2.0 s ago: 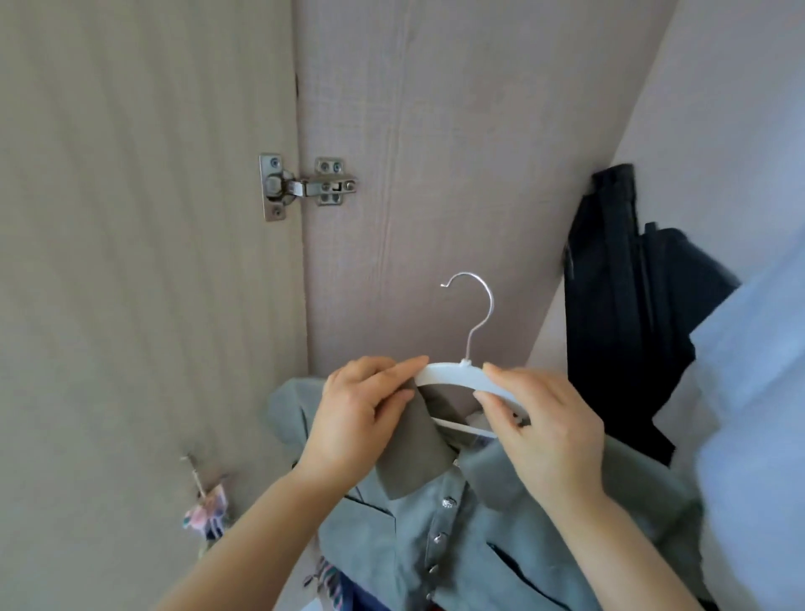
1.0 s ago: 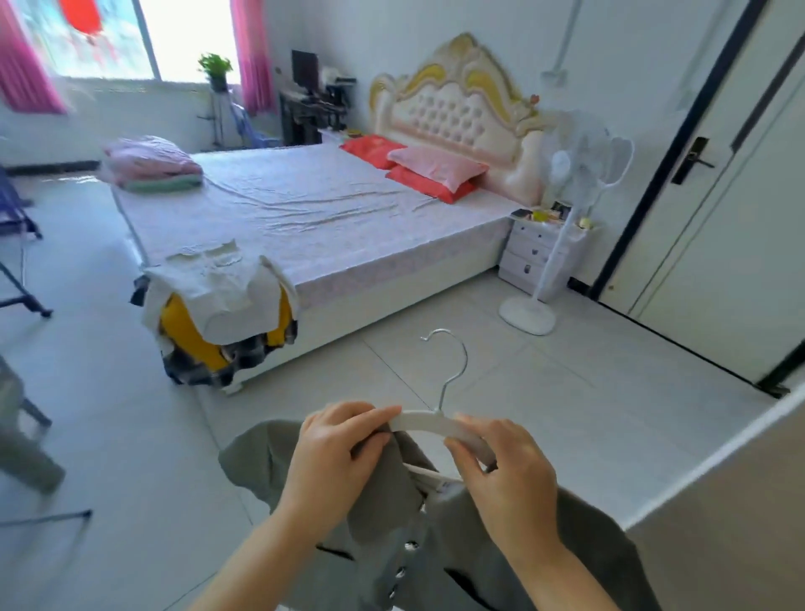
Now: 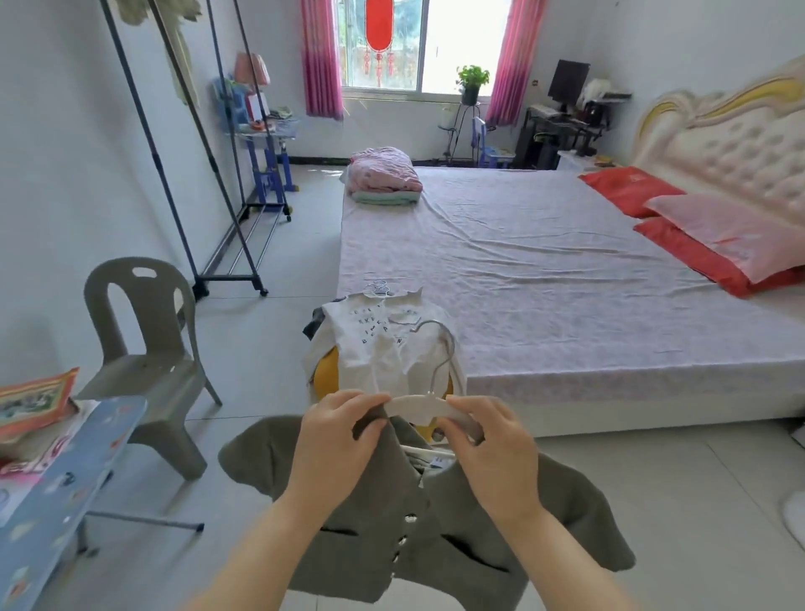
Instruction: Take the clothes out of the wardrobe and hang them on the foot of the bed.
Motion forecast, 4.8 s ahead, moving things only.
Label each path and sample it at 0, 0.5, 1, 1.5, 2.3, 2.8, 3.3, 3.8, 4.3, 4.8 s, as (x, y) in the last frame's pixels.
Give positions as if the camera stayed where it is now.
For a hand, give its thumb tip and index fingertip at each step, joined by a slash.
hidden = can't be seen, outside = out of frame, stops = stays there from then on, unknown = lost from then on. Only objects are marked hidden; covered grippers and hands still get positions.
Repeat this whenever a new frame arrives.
olive green buttoned shirt on hanger: (415, 510) (411, 371) (398, 315) (395, 327) (388, 343) stops
left hand: (383, 419)/(389, 392) (384, 292)/(387, 276) (377, 235)/(380, 225) (374, 246)/(367, 236) (390, 260)/(386, 257) (433, 282)/(442, 277) (522, 412)/(553, 413) outside unknown
right hand: (440, 425)/(447, 404) (420, 290)/(423, 278) (405, 234)/(407, 227) (402, 248)/(398, 244) (433, 273)/(435, 270) (475, 309)/(488, 308) (524, 501)/(561, 525) unknown

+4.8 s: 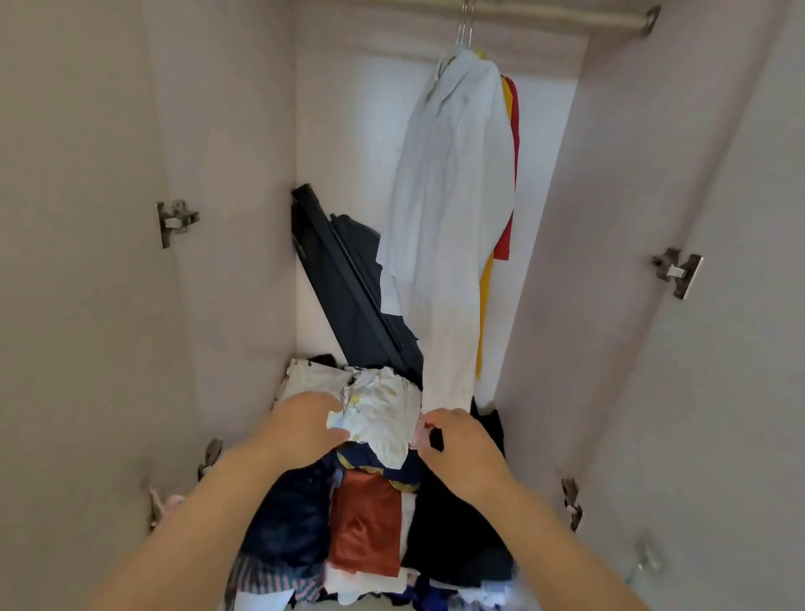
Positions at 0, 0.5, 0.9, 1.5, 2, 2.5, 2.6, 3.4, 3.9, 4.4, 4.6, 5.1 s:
white collared shirt on hanger: (447, 227) (447, 227) (447, 227) (440, 164) (424, 154) (365, 284) (353, 309) (257, 584) outside hidden hidden hidden
left hand: (349, 424)/(343, 402) (379, 191)/(372, 165) (378, 140)/(375, 113) (403, 111)/(401, 88) (400, 68)/(395, 42) (338, 221)/(338, 207) (327, 246)/(326, 234) (200, 538)/(171, 528) unknown
right hand: (419, 442)/(421, 410) (423, 153)/(424, 122) (433, 75)/(440, 41) (466, 63)/(472, 52) (434, 59)/(435, 41) (360, 212)/(356, 203) (349, 237)/(345, 231) (217, 473)/(189, 475) unknown

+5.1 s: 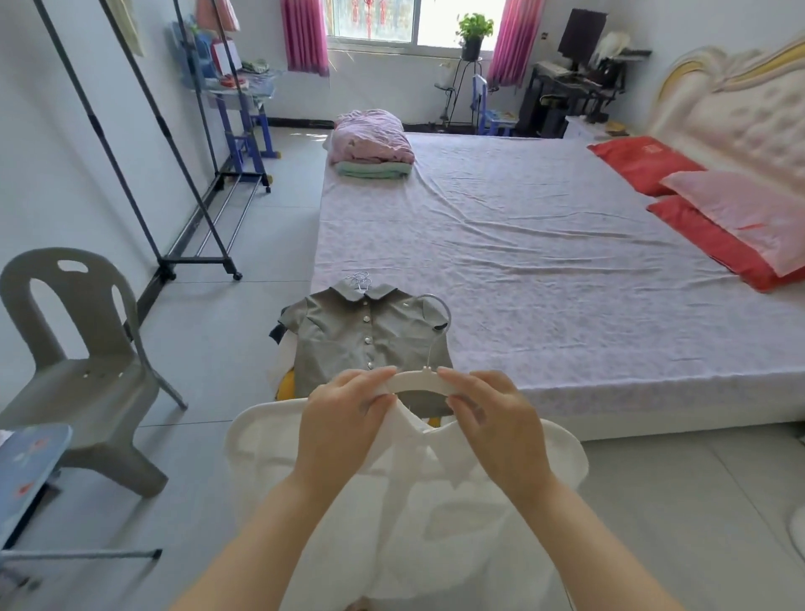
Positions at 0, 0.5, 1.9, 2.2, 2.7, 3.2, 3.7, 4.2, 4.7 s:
white collared shirt on hanger: (409, 510) (386, 313) (372, 321) (372, 321) (372, 321) (372, 321) hidden hidden hidden
left hand: (389, 397)/(393, 369) (369, 244)/(372, 226) (356, 260)/(350, 254) (377, 259)/(372, 251) (454, 301)/(469, 288) (544, 580)/(600, 584) unknown
right hand: (455, 398)/(441, 369) (414, 245)/(404, 225) (386, 270)/(386, 262) (409, 270)/(415, 261) (483, 338)/(510, 337) outside unknown

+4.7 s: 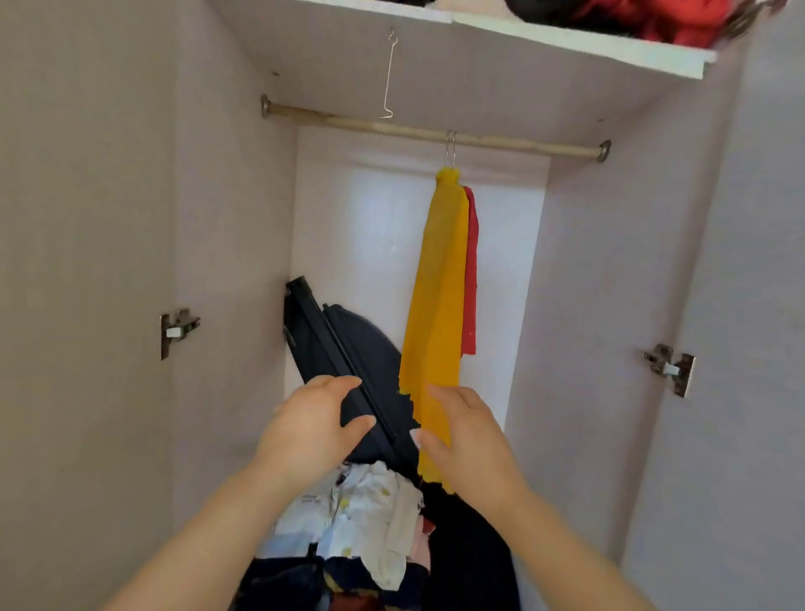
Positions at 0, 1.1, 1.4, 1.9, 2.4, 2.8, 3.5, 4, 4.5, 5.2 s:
yellow ribbed sweater on hanger: (436, 321) (436, 321) (436, 321) (433, 237) (416, 239) (385, 321) (327, 505) outside hidden hidden
left hand: (375, 408)/(362, 364) (423, 240)/(420, 216) (426, 220)/(421, 196) (421, 196)/(422, 169) (401, 191)/(399, 167) (363, 271)/(359, 255) (305, 444)/(286, 434) outside unknown
right hand: (413, 423)/(421, 373) (474, 216)/(482, 196) (465, 202)/(474, 179) (460, 186)/(464, 170) (440, 181)/(441, 166) (398, 264)/(399, 249) (333, 410)/(325, 400) (222, 590)/(194, 584) unknown

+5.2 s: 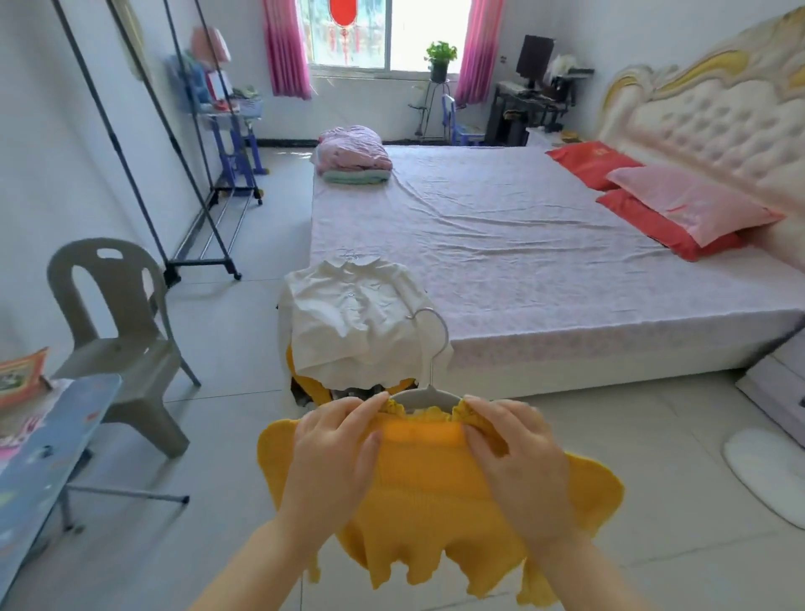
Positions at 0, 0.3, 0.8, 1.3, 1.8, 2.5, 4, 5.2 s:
yellow ribbed sweater on hanger: (434, 498) (407, 402) (369, 291) (360, 281) (354, 316) stops
left hand: (379, 426)/(382, 394) (355, 334)/(355, 308) (325, 213)/(326, 200) (325, 200)/(324, 190) (325, 237)/(317, 233) (366, 234)/(372, 226) unknown
right hand: (463, 428)/(468, 399) (417, 324)/(418, 299) (373, 213)/(371, 197) (358, 196)/(355, 187) (363, 243)/(365, 240) (402, 251)/(413, 249) unknown

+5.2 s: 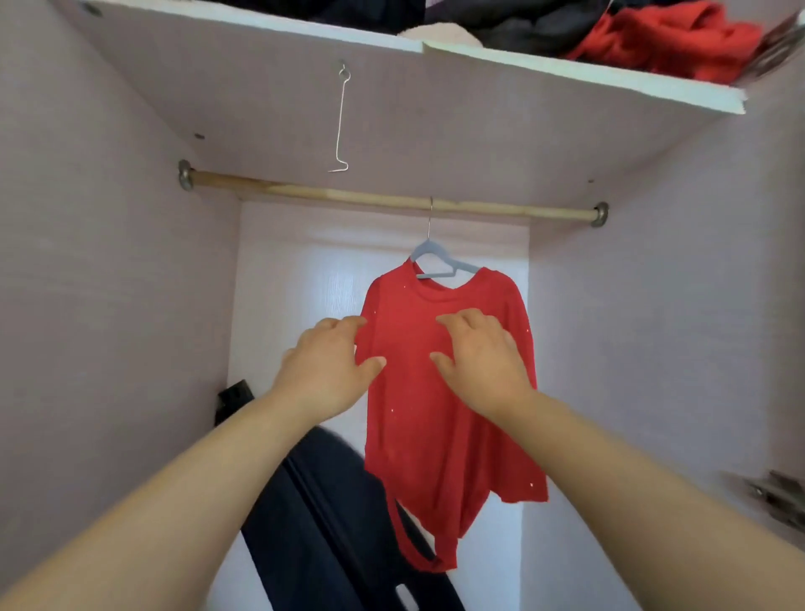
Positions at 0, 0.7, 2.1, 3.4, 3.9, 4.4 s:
red top on hanger: (447, 403) (434, 349) outside hidden hidden hidden
left hand: (383, 351)/(364, 312) (360, 303)/(352, 268) unknown
right hand: (431, 348)/(437, 310) (445, 258)/(438, 244) outside unknown

